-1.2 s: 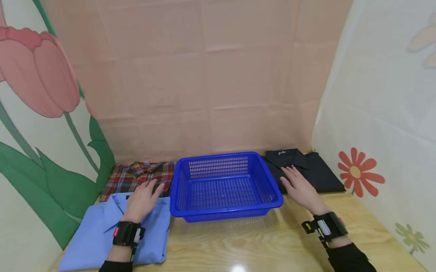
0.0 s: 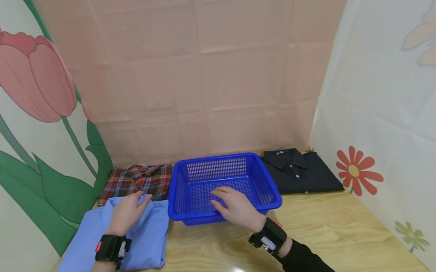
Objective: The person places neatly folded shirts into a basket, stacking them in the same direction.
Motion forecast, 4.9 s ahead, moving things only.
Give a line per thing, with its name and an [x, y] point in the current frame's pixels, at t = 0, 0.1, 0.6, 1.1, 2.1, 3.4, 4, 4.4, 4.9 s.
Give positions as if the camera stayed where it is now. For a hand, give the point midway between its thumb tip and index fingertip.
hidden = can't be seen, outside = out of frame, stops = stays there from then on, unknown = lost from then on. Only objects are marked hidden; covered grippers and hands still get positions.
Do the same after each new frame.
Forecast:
light blue folded shirt: [120, 236] [120, 236] [120, 236] [120, 236] [120, 236] [123, 236] [121, 236] [118, 232] [118, 222]
left hand: [160, 194] [157, 197] [145, 203] [139, 207] [111, 227] unknown
right hand: [221, 198] [215, 200] [186, 221] [171, 243] [178, 249] [167, 231] [161, 239] [158, 232] [159, 219]

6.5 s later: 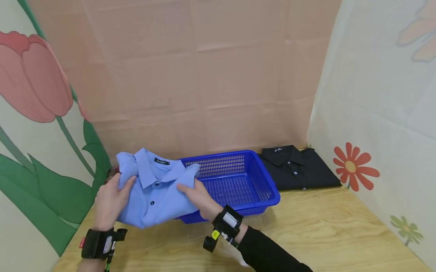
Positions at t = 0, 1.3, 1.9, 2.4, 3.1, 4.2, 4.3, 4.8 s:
light blue folded shirt: [155, 192] [194, 178] [211, 180] [219, 182] [220, 187] stops
left hand: [141, 182] [184, 167] [197, 174] [204, 177] [207, 189] [216, 195] [217, 198] [217, 200]
right hand: [191, 182] [227, 168] [248, 170] [257, 170] [256, 179] [253, 188] [253, 192] [254, 196]

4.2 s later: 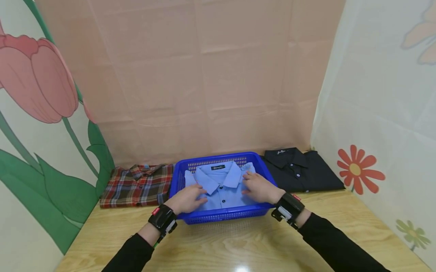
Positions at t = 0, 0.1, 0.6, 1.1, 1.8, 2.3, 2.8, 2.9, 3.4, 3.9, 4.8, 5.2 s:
left hand: [218, 196] [219, 199] [220, 201] [220, 198] [214, 184] [203, 181] [192, 181] [190, 182] [176, 184] [166, 190] [158, 198] [158, 199]
right hand: [255, 190] [256, 193] [256, 198] [251, 196] [229, 190] [214, 193] [202, 194] [200, 194] [186, 195] [175, 203] [166, 236] [167, 227]

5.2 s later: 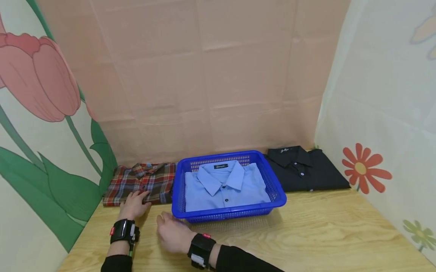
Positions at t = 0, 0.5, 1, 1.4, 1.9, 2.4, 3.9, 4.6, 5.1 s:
red plaid folded shirt: [140, 184] [139, 192] [139, 195] [139, 196] [138, 199] [137, 205] [137, 212] [138, 213] [134, 208]
left hand: [160, 197] [153, 196] [129, 199] [124, 202] [122, 204] [116, 206] [126, 207] [127, 205] [121, 199]
right hand: [170, 227] [169, 218] [172, 218] [172, 218] [172, 217] [179, 211] [173, 210] [169, 208] [163, 203]

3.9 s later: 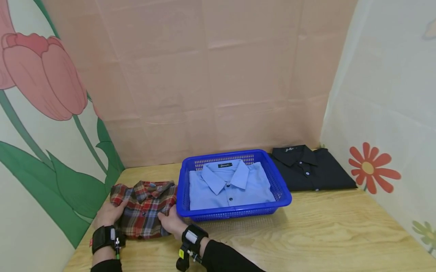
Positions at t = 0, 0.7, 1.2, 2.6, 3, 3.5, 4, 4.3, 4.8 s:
red plaid folded shirt: [142, 210] [143, 211] [139, 206] [145, 190] [153, 185] [166, 178] [182, 177] [190, 176] [200, 176]
left hand: [131, 205] [132, 203] [127, 197] [133, 186] [138, 182] [148, 177] [169, 175] [176, 174] [187, 173]
right hand: [178, 208] [174, 206] [168, 202] [171, 182] [186, 172] [204, 166] [217, 167] [221, 167] [230, 165]

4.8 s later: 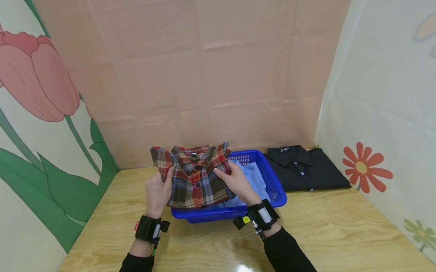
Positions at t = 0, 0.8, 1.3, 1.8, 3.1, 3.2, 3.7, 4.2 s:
red plaid folded shirt: [195, 178] [214, 177] [221, 179] [224, 182] stops
left hand: [182, 174] [204, 175] [209, 180] [212, 187] [207, 184] [208, 182] [220, 191] [219, 190]
right hand: [226, 166] [245, 162] [253, 165] [262, 168] [267, 179] [267, 179] [261, 182] [262, 183]

